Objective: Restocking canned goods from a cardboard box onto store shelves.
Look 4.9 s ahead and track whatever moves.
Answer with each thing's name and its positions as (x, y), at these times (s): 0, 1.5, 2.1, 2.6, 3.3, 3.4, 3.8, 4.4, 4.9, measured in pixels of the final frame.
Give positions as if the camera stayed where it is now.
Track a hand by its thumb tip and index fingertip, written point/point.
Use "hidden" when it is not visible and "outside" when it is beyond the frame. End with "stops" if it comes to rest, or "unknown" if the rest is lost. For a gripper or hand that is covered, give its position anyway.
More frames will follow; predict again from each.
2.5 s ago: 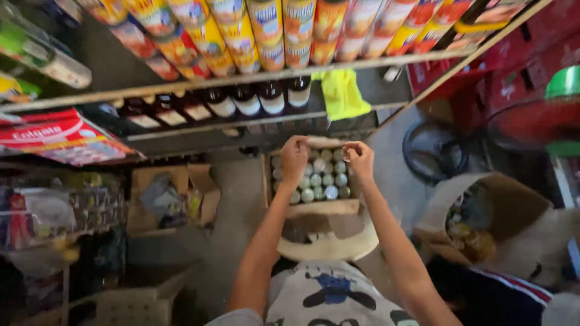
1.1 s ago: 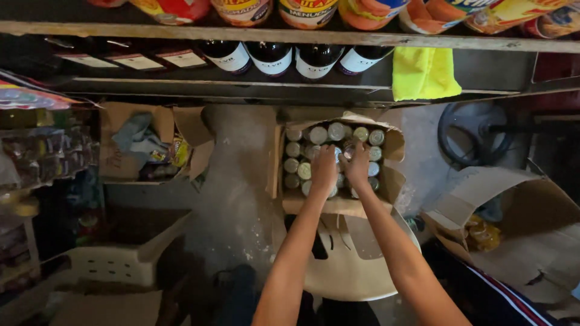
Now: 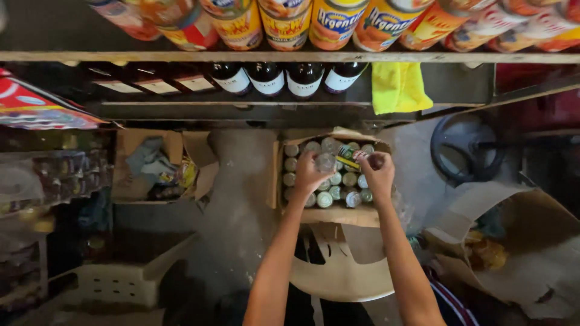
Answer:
green Young's Town sardine can: (361, 160) outside hidden outside hidden hidden hidden hidden hidden
green Young's Town sardine can: (324, 163) (425, 243) (469, 270) (475, 271) (482, 215) (551, 194) hidden outside outside
left hand: (335, 171)/(321, 155) (534, 301)/(488, 213) outside outside/(564, 278) outside outside unknown
right hand: (361, 158)/(372, 154) (573, 233)/outside unknown

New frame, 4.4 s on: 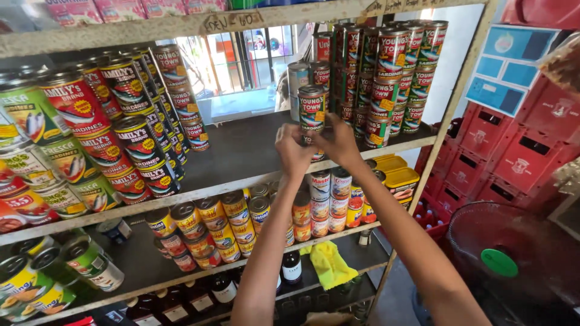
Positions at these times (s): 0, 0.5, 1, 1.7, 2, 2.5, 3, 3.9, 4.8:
green Young's Town sardine can: (312, 109) (318, 103) (316, 96) (309, 89) (308, 99) (305, 81) (305, 81) hidden hidden
green Young's Town sardine can: (314, 146) (319, 139) (316, 131) (311, 117) stops
left hand: (317, 137)/(301, 133) (318, 146)/(306, 138) (314, 138)/(301, 132) (305, 128)/(305, 125) (308, 128)/(304, 119) (310, 138)/(305, 118) (308, 142)/(304, 118) (313, 234)/(312, 223) outside
right hand: (309, 133)/(318, 120) (320, 143)/(327, 130) (315, 141)/(329, 136) (313, 131)/(316, 129) (312, 132)/(312, 125) (309, 137)/(307, 116) (312, 138)/(307, 118) (347, 212)/(342, 215) outside

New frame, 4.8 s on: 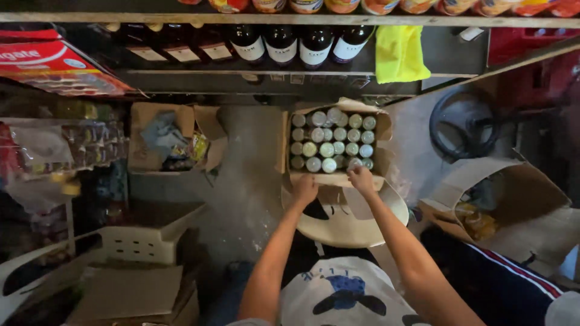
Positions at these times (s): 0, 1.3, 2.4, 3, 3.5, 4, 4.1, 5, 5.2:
green Young's Town sardine can: hidden (350, 104) (397, 100) (526, 77) (568, 45) outside (565, 18) hidden hidden
green Young's Town sardine can: hidden (330, 106) (365, 117) (452, 111) (491, 138) (470, 118) (456, 119) outside hidden
left hand: (317, 178)/(313, 176) (333, 107)/(340, 95) (377, 133)/(372, 108) (469, 141)/(463, 91) (490, 127)/(487, 33) (468, 77)/(481, 42) (462, 73)/(487, 45) outside unknown
right hand: (348, 170)/(349, 172) (347, 115)/(358, 94) (391, 106)/(408, 81) (477, 102)/(511, 45) (538, 89)/(560, 25) outside/(557, 2) outside/(523, 18) outside unknown

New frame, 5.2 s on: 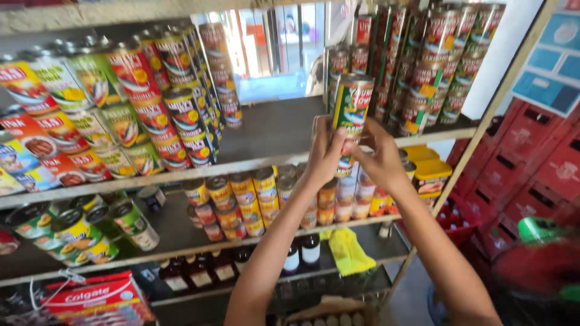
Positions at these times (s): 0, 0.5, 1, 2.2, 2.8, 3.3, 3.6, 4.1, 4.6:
green Young's Town sardine can: (338, 63) (338, 63) (338, 63) (338, 63) (338, 63) (338, 63) (337, 66) (341, 70) (350, 73)
green Young's Town sardine can: (337, 96) (337, 96) (337, 96) (337, 96) (337, 96) (337, 96) (335, 100) (339, 101) (346, 108)
green Young's Town sardine can: (353, 106) (365, 82) (369, 81) (368, 73) (369, 68) stops
green Young's Town sardine can: (343, 156) (368, 118) (365, 115) (364, 106) (365, 97) stops
left hand: (341, 128)/(336, 120) (357, 106)/(352, 96) (355, 121)/(349, 125) (353, 134)/(354, 116) (352, 132)/(357, 107) (353, 127)/(349, 108) (337, 100)/(321, 96) (342, 106)/(322, 92) (348, 115)/(331, 100)
right hand: (346, 147)/(349, 123) (361, 114)/(369, 90) (359, 126)/(379, 115) (362, 129)/(369, 124) (357, 124)/(365, 115) (359, 121)/(364, 111) (349, 112)/(346, 106) (343, 125)/(341, 105) (363, 107)/(364, 105)

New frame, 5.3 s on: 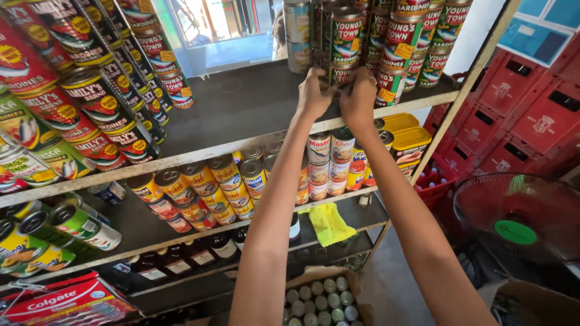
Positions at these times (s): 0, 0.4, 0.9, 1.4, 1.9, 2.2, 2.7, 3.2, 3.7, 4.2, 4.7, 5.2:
green Young's Town sardine can: (346, 36) (350, 34) (351, 36) (356, 43) stops
green sardine can with gold lid: hidden hidden hidden hidden hidden hidden (317, 314) (307, 295) (311, 294) (323, 287) (326, 279) (329, 288)
left hand: (336, 87)/(325, 73) (332, 91)/(330, 84) (333, 93)/(330, 75) (334, 95)/(334, 83) (312, 222)/(313, 216) (302, 279)/(304, 279) (303, 325)/(301, 325) (296, 306)/(288, 291) (291, 276)/(289, 266) (293, 283)/(286, 271) (303, 290)/(291, 274) (300, 283)/(290, 270)
right hand: (351, 88)/(353, 80) (349, 88)/(356, 76) (346, 90)/(354, 79) (342, 96)/(348, 97) (318, 224)/(317, 221) (317, 276)/(318, 275) (323, 312)/(325, 311) (304, 300)/(306, 282) (299, 296)/(304, 277) (310, 285)/(317, 271) (308, 278)/(316, 259) (315, 286)/(318, 266)

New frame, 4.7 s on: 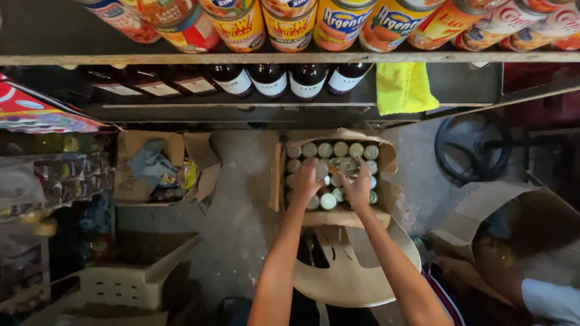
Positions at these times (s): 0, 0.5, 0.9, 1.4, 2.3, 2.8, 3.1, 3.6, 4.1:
red Young's Town sardine can: hidden hidden (354, 192) (352, 199) (370, 209) (478, 195) outside hidden hidden
red Young's Town sardine can: (320, 170) (319, 167) (327, 173) (328, 179) (353, 214) (417, 258) (534, 265) hidden hidden
green sardine can with gold lid: (348, 168) (344, 173) (336, 186) (336, 186) (336, 186) (336, 186) (336, 186) hidden hidden
left hand: (324, 179)/(316, 157) (324, 171)/(316, 153) (332, 181)/(326, 161) (333, 188)/(326, 167) (373, 222)/(361, 198) (441, 260)/(437, 202) outside unknown
right hand: (340, 173)/(358, 154) (340, 178)/(353, 160) (348, 197)/(363, 179) (353, 185)/(361, 188) (357, 191)/(387, 187) (463, 214)/(486, 148) outside unknown

